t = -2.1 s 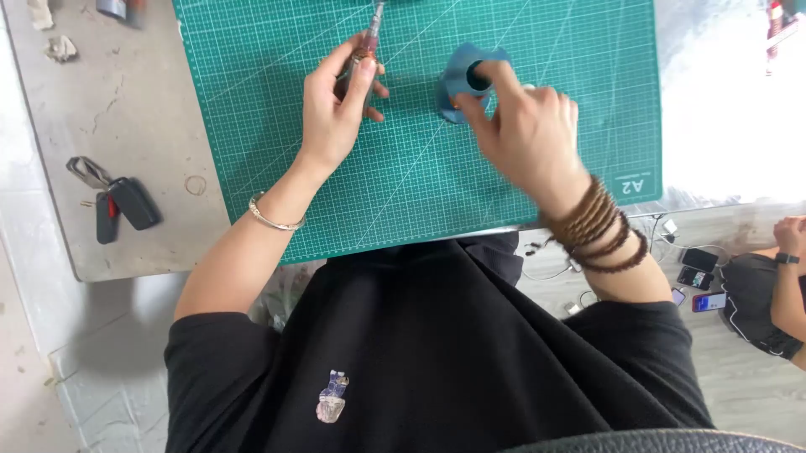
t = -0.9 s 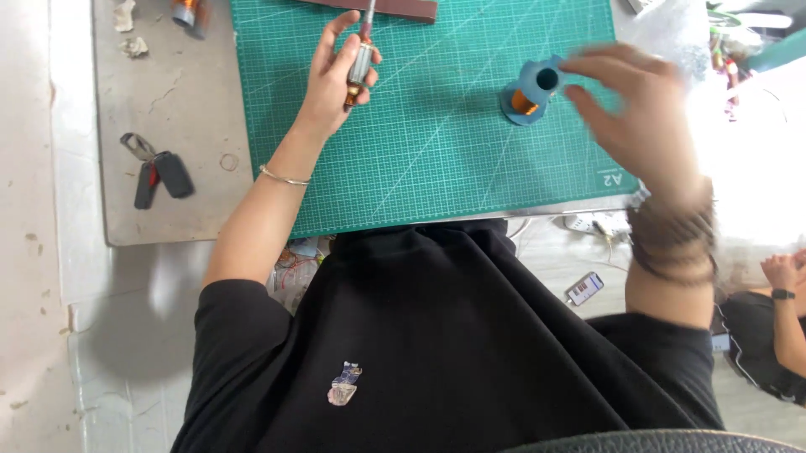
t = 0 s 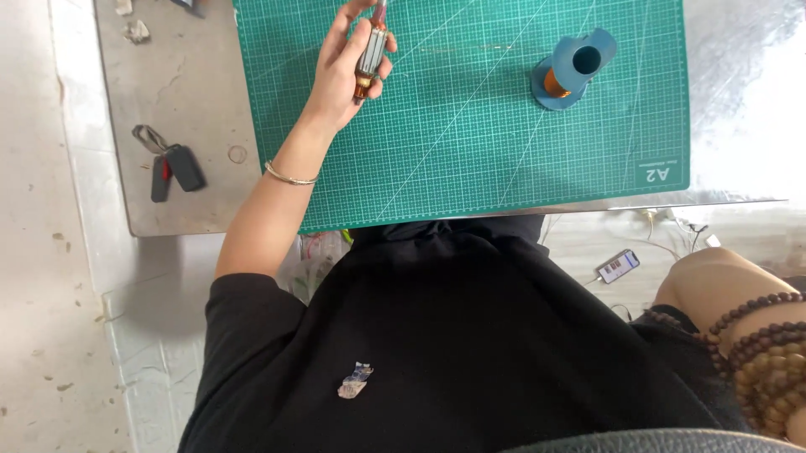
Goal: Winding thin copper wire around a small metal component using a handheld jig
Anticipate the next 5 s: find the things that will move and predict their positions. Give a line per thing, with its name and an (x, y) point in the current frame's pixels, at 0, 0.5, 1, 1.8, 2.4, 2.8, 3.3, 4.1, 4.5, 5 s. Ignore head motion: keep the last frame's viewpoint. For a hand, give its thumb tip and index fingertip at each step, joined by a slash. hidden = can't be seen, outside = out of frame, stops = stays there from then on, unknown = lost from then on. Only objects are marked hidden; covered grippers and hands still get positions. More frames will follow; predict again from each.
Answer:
metal motor armature with copper windings: (373, 52) (373, 58) (384, 63) (383, 73) (390, 72) (383, 78) stops
left hand: (367, 23)/(380, 3) (367, 34)/(382, 13) (377, 46)/(394, 21) (379, 62)/(397, 30) (379, 52)/(406, 34) (382, 63)/(402, 42) (377, 52)/(403, 39) (381, 53)/(405, 40) (386, 59)/(406, 59) (385, 61)/(409, 49)

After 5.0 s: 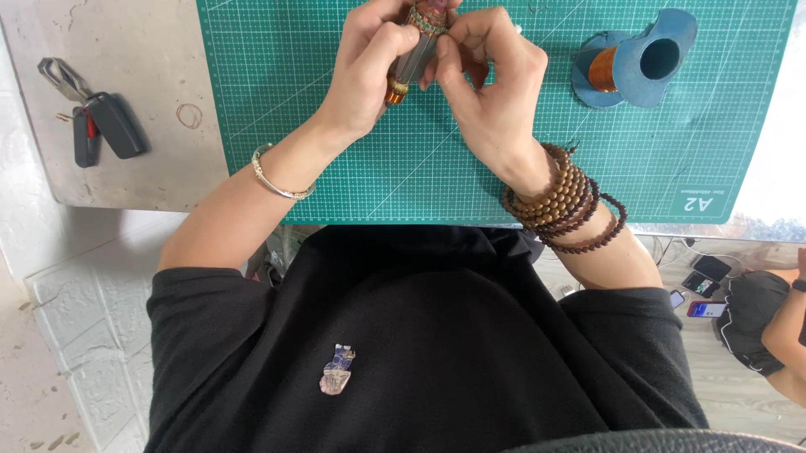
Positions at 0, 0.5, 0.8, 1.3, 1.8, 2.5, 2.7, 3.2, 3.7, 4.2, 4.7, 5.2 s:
metal motor armature with copper windings: (414, 52) (415, 53) (416, 52) (418, 50) (418, 52) (419, 47) (418, 48) (424, 46) (423, 48) (421, 48) (428, 40) (421, 44)
left hand: (420, 29)/(458, 14) (418, 40)/(452, 15) (422, 28)/(448, 26) (424, 31)/(445, 36) (425, 28)/(457, 20) (423, 26)/(449, 31) (424, 27)/(462, 8) (425, 24)/(461, 4) (432, 28)/outside (427, 28)/(462, 1) (429, 28)/outside (429, 23)/outside

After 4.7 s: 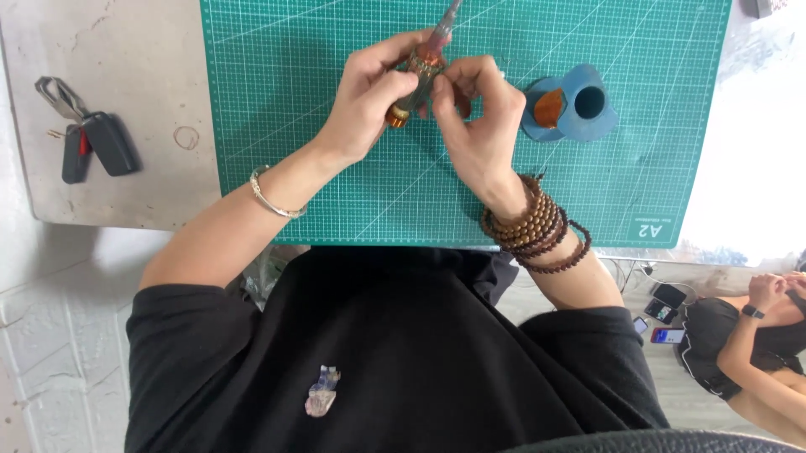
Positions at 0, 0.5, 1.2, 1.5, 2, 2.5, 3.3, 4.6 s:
left hand: (418, 73)/(449, 38) (419, 69)/(450, 47) (415, 69)/(450, 55) (414, 53)/(441, 30) (407, 68)/(442, 51) (415, 60)/(447, 34) (408, 74)/(439, 42) (414, 64)/(440, 65)

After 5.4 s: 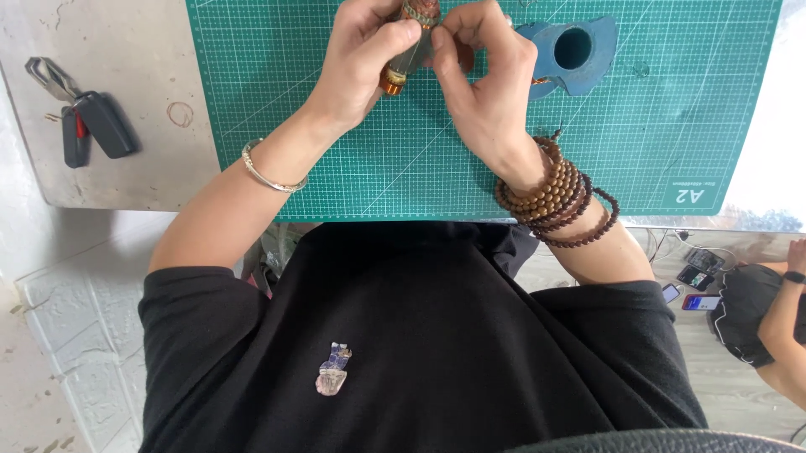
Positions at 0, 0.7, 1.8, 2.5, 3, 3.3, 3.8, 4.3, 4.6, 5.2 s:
metal motor armature with copper windings: (409, 44) (421, 41) (409, 46) (414, 44) (408, 34) (397, 19) outside outside outside (397, 22)
blue spool of copper wire: (555, 60) (555, 60) (555, 60) (555, 60) (551, 60) (545, 70) (577, 95) (672, 51) (667, 60) (676, 57)
left hand: (419, 25)/(425, 35) (422, 7)/(446, 3) (410, 18)/(432, 19) (427, 10)/outside (415, 0)/outside outside outside outside outside outside
right hand: (439, 28)/(445, 47) (450, 21)/(457, 45) (445, 29)/(444, 49) (453, 32)/(453, 38) (525, 71)/(536, 69) (557, 56)/(570, 82) (585, 76)/(617, 109) (696, 35)/(723, 28) (662, 23)/(708, 53) (419, 17)/(427, 40)

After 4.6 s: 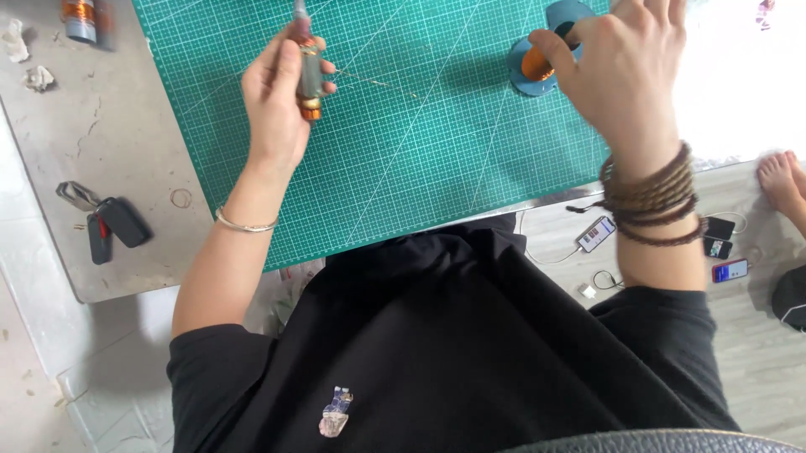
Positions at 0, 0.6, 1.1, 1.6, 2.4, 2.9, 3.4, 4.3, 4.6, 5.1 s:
metal motor armature with copper windings: (307, 73) (328, 83) (330, 94) (330, 98) (331, 98) (331, 98) (337, 87) stops
left hand: (295, 47)/(310, 22) (317, 60)/(324, 30) (321, 78)/(339, 42) (320, 79)/(348, 53) (331, 86)/(347, 55) (326, 77)/(352, 56) (325, 64)/(349, 42) (329, 79)/(344, 46) (333, 79)/(345, 52) (328, 73)/(348, 46)
right hand: (529, 32)/(576, 42) (341, 75)/(352, 89) (343, 73)/(350, 87) (346, 77)/(350, 86) (345, 79)/(351, 87) (349, 80)/(352, 86) (350, 70)/(358, 81) stops

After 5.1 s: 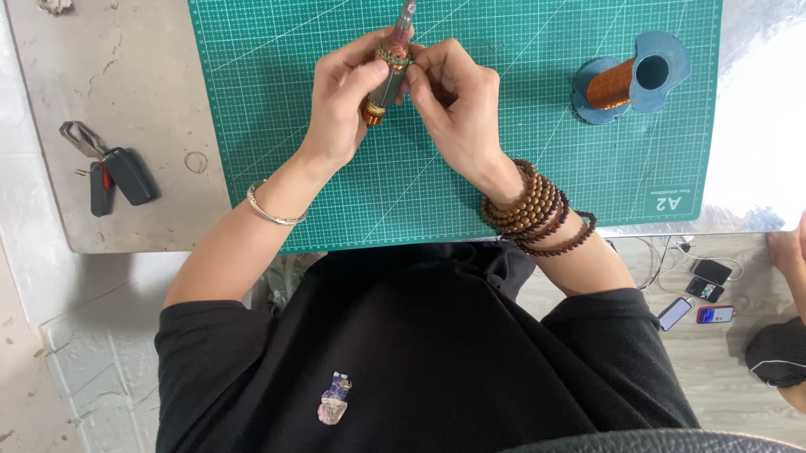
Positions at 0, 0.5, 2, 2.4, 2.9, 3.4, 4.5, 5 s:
left hand: (386, 63)/(412, 36) (385, 54)/(405, 25) (388, 74)/(416, 55) (390, 59)/(413, 28) (383, 71)/(412, 46) (396, 62)/(417, 34) (385, 70)/(412, 56) (384, 77)/(410, 63)
right hand: (410, 68)/(417, 81) (411, 68)/(418, 82) (405, 79)/(413, 89) (414, 72)/(422, 83) (407, 78)/(412, 88) (410, 77)/(418, 86) (407, 78)/(412, 91) (401, 85)/(407, 94)

